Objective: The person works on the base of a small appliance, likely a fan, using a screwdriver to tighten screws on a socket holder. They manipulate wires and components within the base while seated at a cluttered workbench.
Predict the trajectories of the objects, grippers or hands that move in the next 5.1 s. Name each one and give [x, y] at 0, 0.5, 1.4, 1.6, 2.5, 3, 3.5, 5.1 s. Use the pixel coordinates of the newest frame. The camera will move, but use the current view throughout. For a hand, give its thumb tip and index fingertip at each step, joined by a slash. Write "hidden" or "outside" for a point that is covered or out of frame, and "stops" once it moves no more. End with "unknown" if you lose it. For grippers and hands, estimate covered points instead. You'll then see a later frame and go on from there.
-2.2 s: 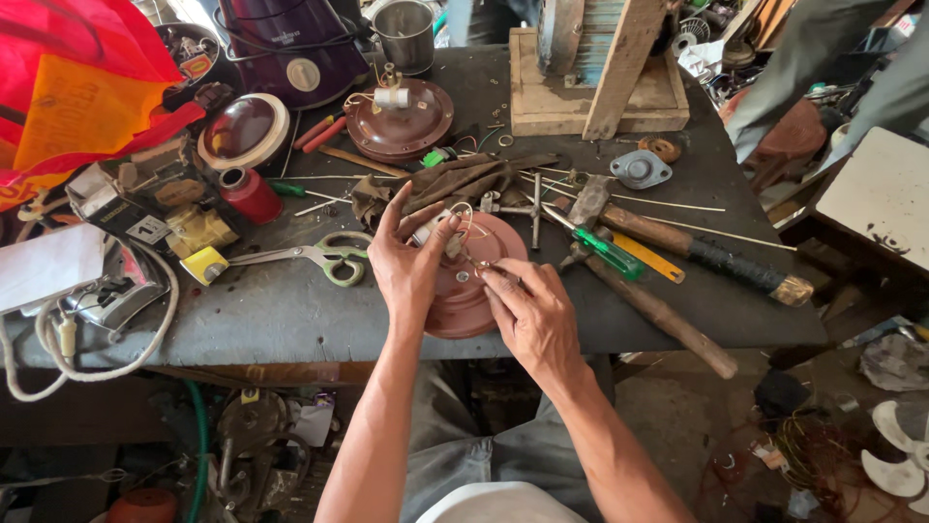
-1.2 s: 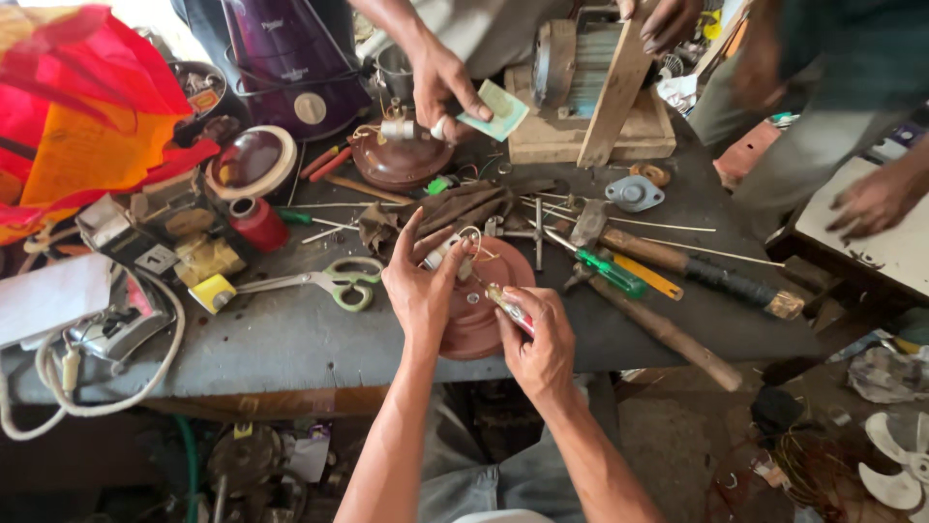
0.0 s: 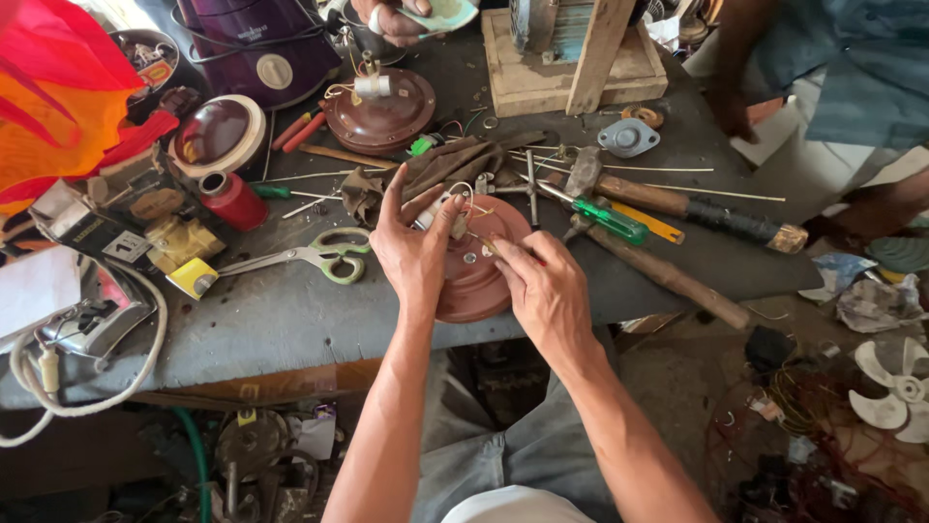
small yellow and red tester screwdriver: [489, 248] [491, 251] [550, 393] [542, 385] [610, 519] [684, 452] [519, 425] [562, 414]
green banknote: [443, 13] [443, 13] [443, 13] [443, 13] [443, 13] [443, 13] [506, 407] [532, 417]
reddish-brown fan base with socket holder: [467, 260] [471, 259] [472, 256] [472, 265] [453, 280] [465, 274] [477, 269] [478, 264]
left hand: [460, 199]/[406, 163] [462, 198]/[405, 160] [455, 198]/[401, 159] [464, 204]/[407, 166] [457, 204]/[425, 189] [441, 201]/[413, 208] [457, 208]/[427, 218] [449, 216]/[401, 211]
right hand: [498, 261]/[497, 240] [500, 261]/[501, 238] [566, 393]/[538, 360] [563, 373]/[538, 348] [618, 502]/[598, 479] [686, 447]/[665, 422] [542, 414]/[506, 389] [565, 428]/[551, 405]

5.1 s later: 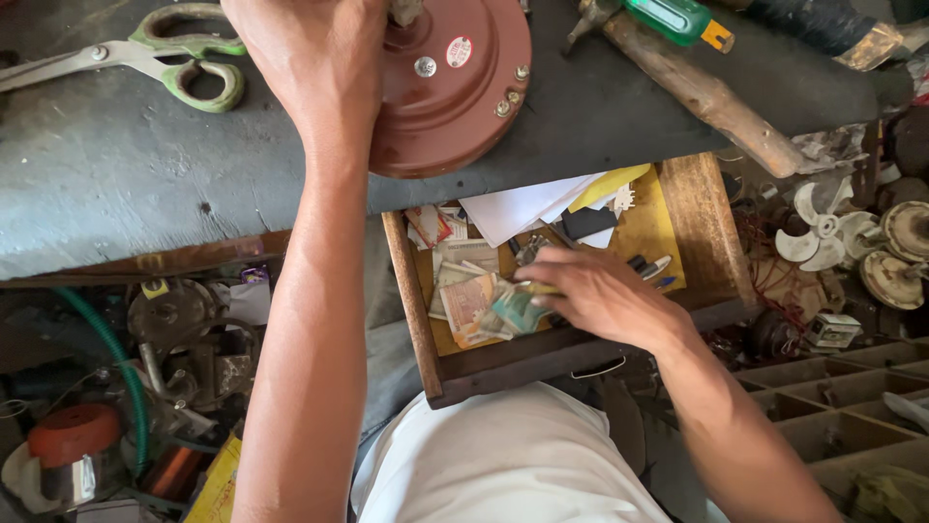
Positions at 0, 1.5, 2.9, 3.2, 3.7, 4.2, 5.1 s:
small yellow and red tester screwdriver: [539, 289] [589, 283] [515, 82] [490, 56] [492, 47] [490, 46] [521, 93]
wooden drawer: [566, 279] [574, 245] [570, 216] stops
green banknote: [520, 308] [515, 247] hidden hidden hidden hidden hidden
reddish-brown fan base with socket holder: [433, 76] [443, 54] [447, 76] stops
right hand: [541, 304]/[525, 279] [587, 256]/[578, 238] [503, 106]/[512, 48] [500, 94]/[497, 42] [496, 73]/[503, 25] [508, 88]/[500, 24] [504, 106]/[529, 70]

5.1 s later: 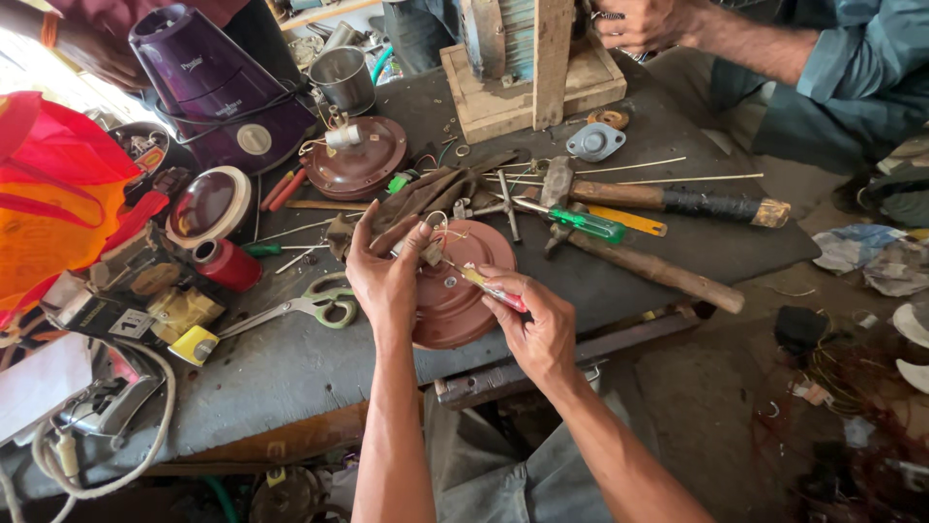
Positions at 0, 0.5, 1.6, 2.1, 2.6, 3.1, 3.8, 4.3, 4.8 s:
small yellow and red tester screwdriver: [491, 288] [487, 285] [470, 267] [462, 266] [466, 265] [468, 268] [480, 272] [482, 278] [473, 275]
right hand: [485, 295]/[491, 277] [480, 289]/[483, 271] [476, 287]/[466, 261] [475, 285]/[469, 258] [478, 280]/[471, 258] [477, 278]/[469, 256] [474, 283]/[459, 256] [469, 283]/[470, 257] [469, 289]/[470, 263]

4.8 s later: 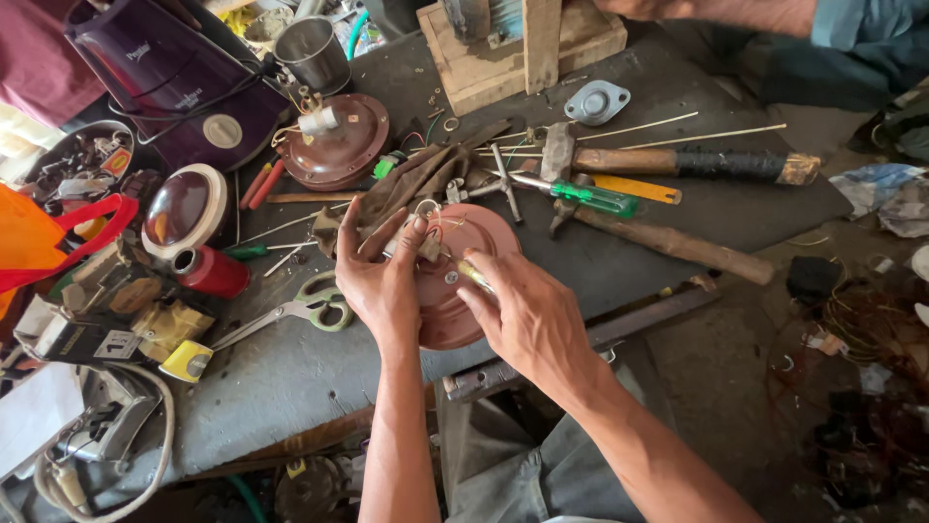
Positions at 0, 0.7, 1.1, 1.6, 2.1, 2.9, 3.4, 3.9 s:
small yellow and red tester screwdriver: [475, 275] [476, 266] [480, 277] [473, 268] [476, 268] [482, 284] [494, 278] [476, 270]
right hand: [471, 290]/[470, 262] [479, 284]/[467, 256] [467, 283]/[476, 249] [479, 287]/[475, 262] [482, 283]/[476, 259] [472, 291]/[481, 259] [483, 286]/[492, 245] [473, 280]/[474, 250]

